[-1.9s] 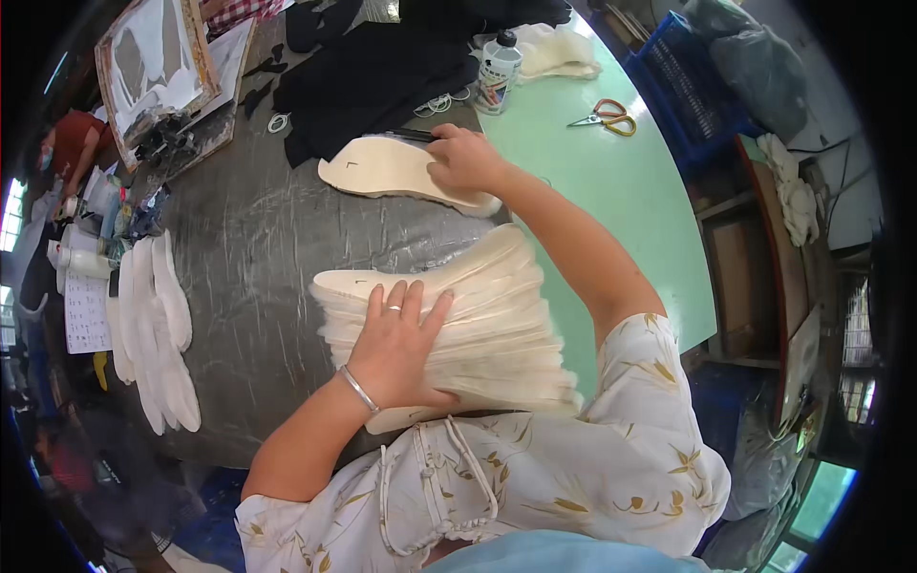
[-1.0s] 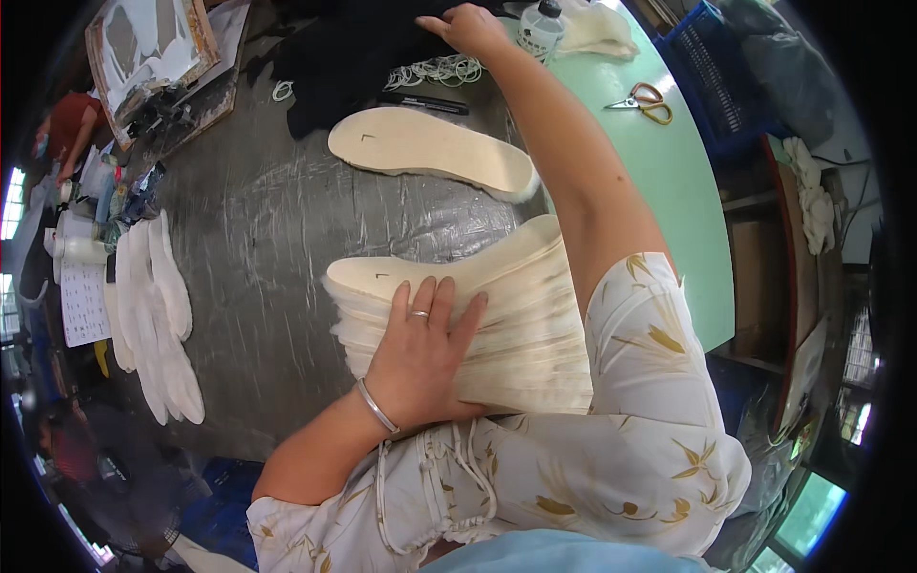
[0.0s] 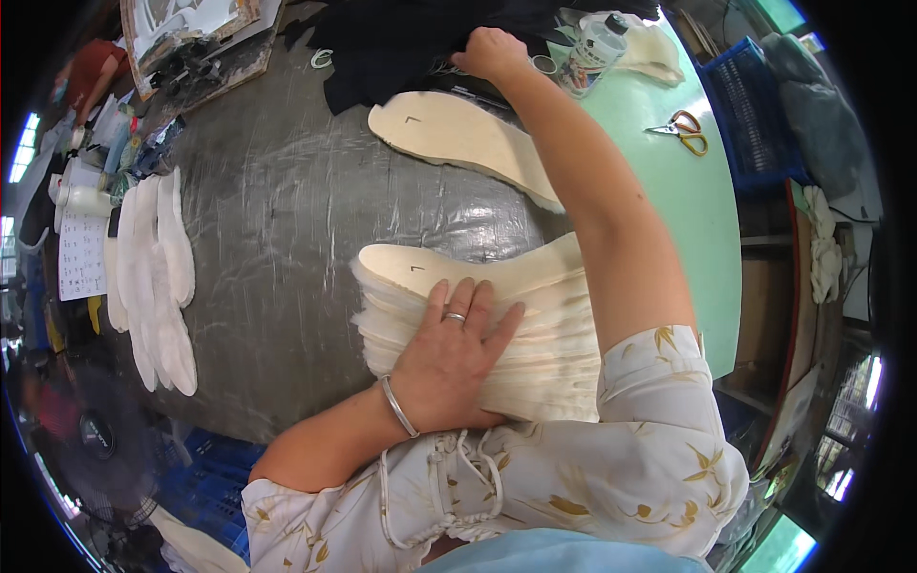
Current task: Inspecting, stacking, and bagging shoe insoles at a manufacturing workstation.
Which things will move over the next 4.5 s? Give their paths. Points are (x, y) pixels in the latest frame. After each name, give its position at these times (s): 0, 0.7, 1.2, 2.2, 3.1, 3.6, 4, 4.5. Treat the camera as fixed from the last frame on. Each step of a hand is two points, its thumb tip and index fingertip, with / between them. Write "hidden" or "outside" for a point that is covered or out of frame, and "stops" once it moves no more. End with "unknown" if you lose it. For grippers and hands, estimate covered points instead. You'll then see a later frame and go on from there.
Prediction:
stack of cream fleece insoles: (484, 329) (493, 337) (495, 331) (471, 328) (473, 327) (451, 321) (487, 331) (486, 330)
black fabric pieces: (401, 43) (401, 43) (431, 25) (398, 24) outside (440, 21) (391, 40) (391, 40)
pile of pale green rubber bands: (466, 69) (456, 88) (475, 110) stops
left hand: (506, 411)/(517, 306) (499, 413)/(519, 305) (504, 410)/(522, 304) (513, 406)/(531, 309) (512, 401)/(525, 311) (511, 365)/(522, 315) (508, 406)/(529, 310) (505, 405)/(529, 310)
right hand: (454, 61)/(475, 49) (467, 91)/(469, 86) (542, 74)/(546, 72) (418, 39)/(446, 10) (416, 27)/(426, 27) (354, 61)/(361, 51) (451, 89)/(450, 86) (471, 80)/(469, 75)

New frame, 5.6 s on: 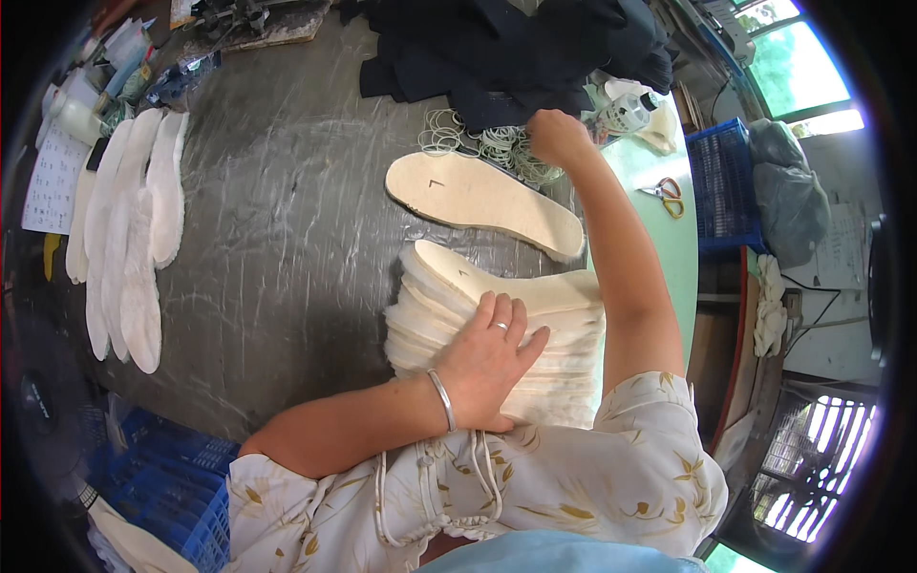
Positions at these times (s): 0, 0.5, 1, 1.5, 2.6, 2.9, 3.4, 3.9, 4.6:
stack of cream fleece insoles: (499, 341) (495, 337) (497, 338) (495, 341) (474, 334) (489, 339) (491, 343) (510, 353) (493, 379)
black fabric pieces: (473, 54) (473, 54) (473, 54) (495, 43) (476, 56) stops
single pale green rubber band: hidden hidden hidden hidden (385, 75) (478, 79) (482, 83) (618, 247) (533, 283)
left hand: (511, 414)/(537, 327) (511, 413)/(538, 328) (509, 414)/(537, 327) (508, 416)/(540, 330) (509, 416)/(534, 334) (511, 416)/(539, 329) (511, 416)/(542, 330) (485, 404)/(541, 317) (460, 402)/(518, 303)
right hand: (541, 139)/(537, 136) (544, 142)/(525, 139) (543, 133)/(525, 112) (475, 62)/(496, 39) (404, 80)/(405, 77) (485, 70)/(486, 71) (487, 92)/(490, 87) (621, 243)/(619, 248) (535, 298)/(530, 293)

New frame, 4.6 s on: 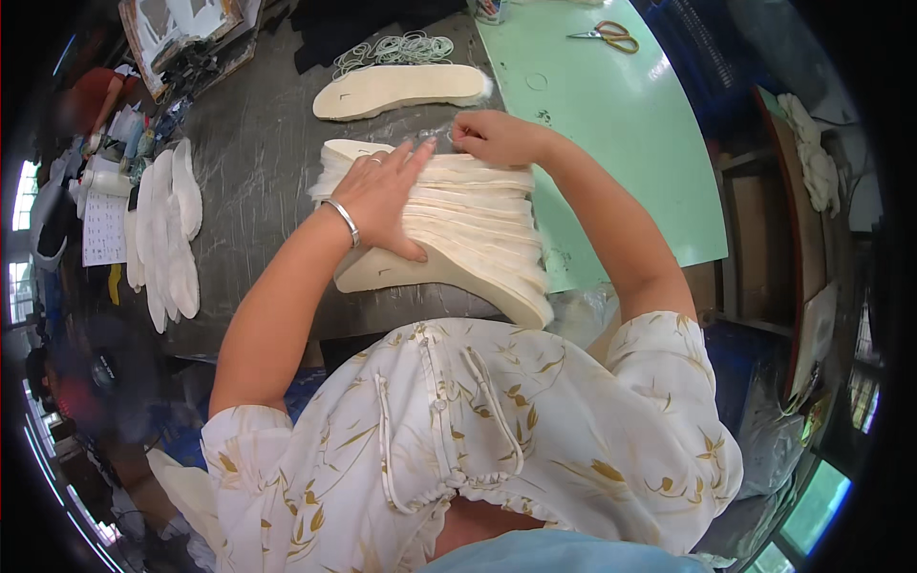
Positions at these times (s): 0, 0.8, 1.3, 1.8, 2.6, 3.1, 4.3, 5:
stack of cream fleece insoles: (437, 222) (457, 202) (456, 202) (446, 188) (327, 173) (341, 209) (366, 201) (392, 172)
single pale green rubber band: (456, 133) (578, 220) (581, 217) (452, 268) (476, 104) hidden (460, 144) (407, 34)
left hand: (414, 254)/(428, 145) (430, 248)/(422, 135) (418, 246)/(429, 141) (423, 227)/(427, 127) (268, 213)/(315, 161) (290, 228)/(344, 178) (304, 242)/(340, 187) (371, 231)/(405, 179)
right hand: (461, 143)/(463, 144) (582, 229)/(575, 228) (553, 226)/(562, 226) (450, 287)/(458, 279) (457, 110)/(458, 117) (378, 197)/(366, 174) (463, 121)/(461, 130) (423, 24)/(396, 34)

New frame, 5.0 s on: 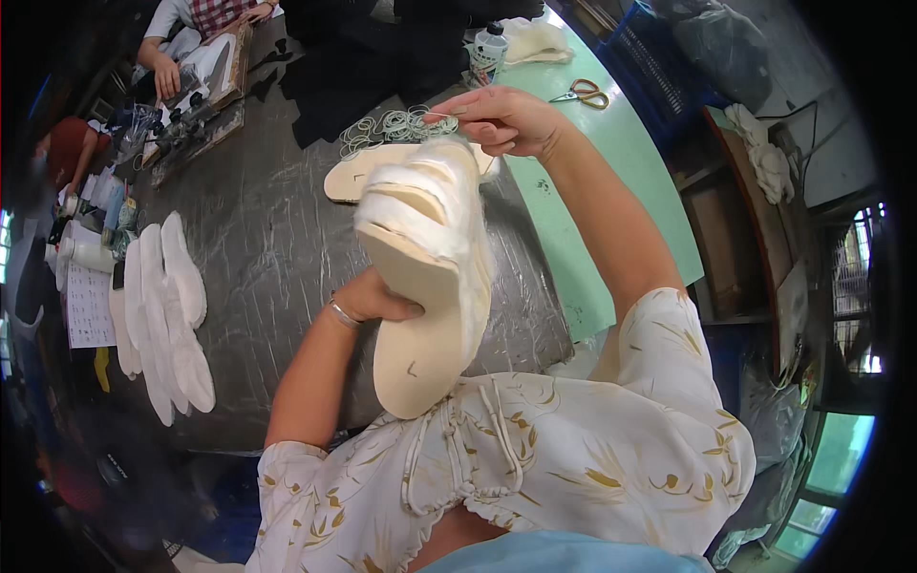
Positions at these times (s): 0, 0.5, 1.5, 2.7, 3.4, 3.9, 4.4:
stack of cream fleece insoles: (427, 258) (465, 271) (468, 237) (626, 293) (658, 384) (565, 405) (598, 330)
single pale green rubber band: (441, 120) (479, 161) (484, 237) (626, 275) (649, 358) hidden hidden
left hand: (416, 318)/(437, 263) (466, 299)/(467, 203) (463, 244)/(437, 201) (596, 276)/(599, 215) (612, 349)/(612, 304) (580, 351)/(587, 325) (579, 357)/(586, 331)
right hand: (459, 111)/(428, 119) (483, 205)/(479, 178) (521, 252)/(522, 254) (652, 313)/(622, 274) (649, 380)/(633, 358) (569, 401)/(552, 393) (596, 326)/(580, 320)

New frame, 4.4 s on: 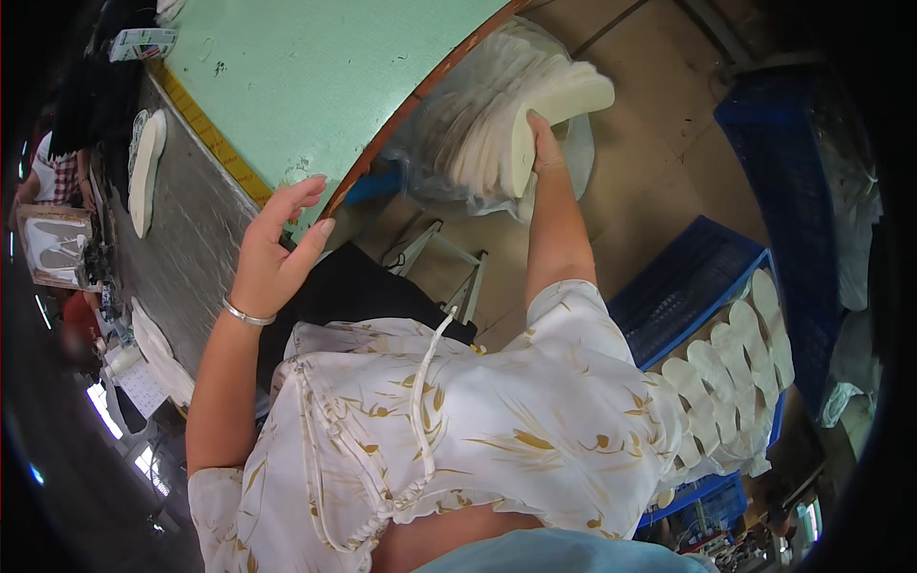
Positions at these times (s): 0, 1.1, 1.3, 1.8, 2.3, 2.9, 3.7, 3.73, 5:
stack of cream fleece insoles: (509, 122) (483, 115) (498, 126) (541, 210) (541, 174) (673, 240) (501, 158) stops
single pale green rubber band: hidden hidden (497, 117) (547, 214) hidden hidden hidden hidden hidden
clear plastic bag: (458, 165) (458, 165) (458, 165) (522, 93) (541, 122) (704, 208) (495, 165) (490, 167) (504, 196)
left hand: (331, 231)/(328, 184) (401, 233)/(378, 194) (388, 201)/(359, 181) (440, 146)/(432, 112) (437, 225)/(441, 181) (522, 206)/(541, 164) (411, 160)/(411, 147) (409, 161)/(409, 148) (417, 250)/(399, 196)
right hand: (529, 115)/(511, 116) (498, 96)/(485, 100) (530, 125)/(510, 118) (573, 193)/(553, 177) (557, 165)/(540, 147) (630, 213)/(617, 188) (589, 149)/(630, 143) (590, 154)/(636, 150) (502, 154)/(503, 131)

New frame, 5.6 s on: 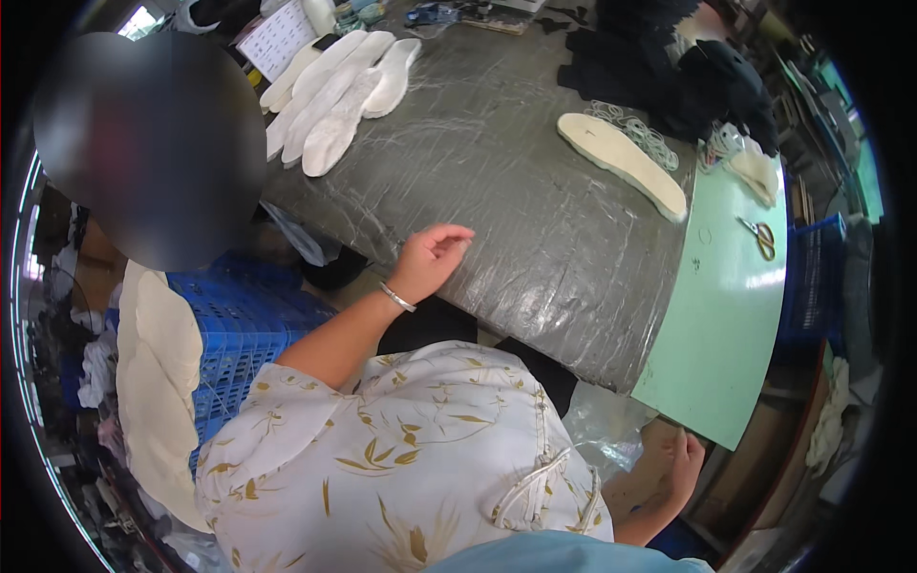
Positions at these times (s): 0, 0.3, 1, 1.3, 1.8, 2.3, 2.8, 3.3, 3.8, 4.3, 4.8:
white fleece insole: (341, 123) (341, 123) (365, 135) (368, 138) (361, 120) (342, 65) (353, 101) (352, 29) (421, 19) (542, 300) (545, 285)
left hand: (461, 246)/(468, 234) (325, 186)/(315, 173) (356, 184)/(363, 183) (368, 195)/(371, 196) (338, 188)/(331, 173) (334, 181)/(322, 163) (394, 143)/(392, 120) (411, 141)/(407, 128) (410, 142)/(410, 128) (393, 173)/(396, 160) (398, 181)/(398, 163)
right hand: (680, 431)/(667, 445) (625, 302)/(625, 291) (425, 214)/(430, 215) (386, 184)/(388, 196) (379, 128)/(380, 138) (344, 27)/(347, 38) (356, 77)/(358, 88) outside outside (627, 285)/(625, 290) (638, 299)/(630, 301)

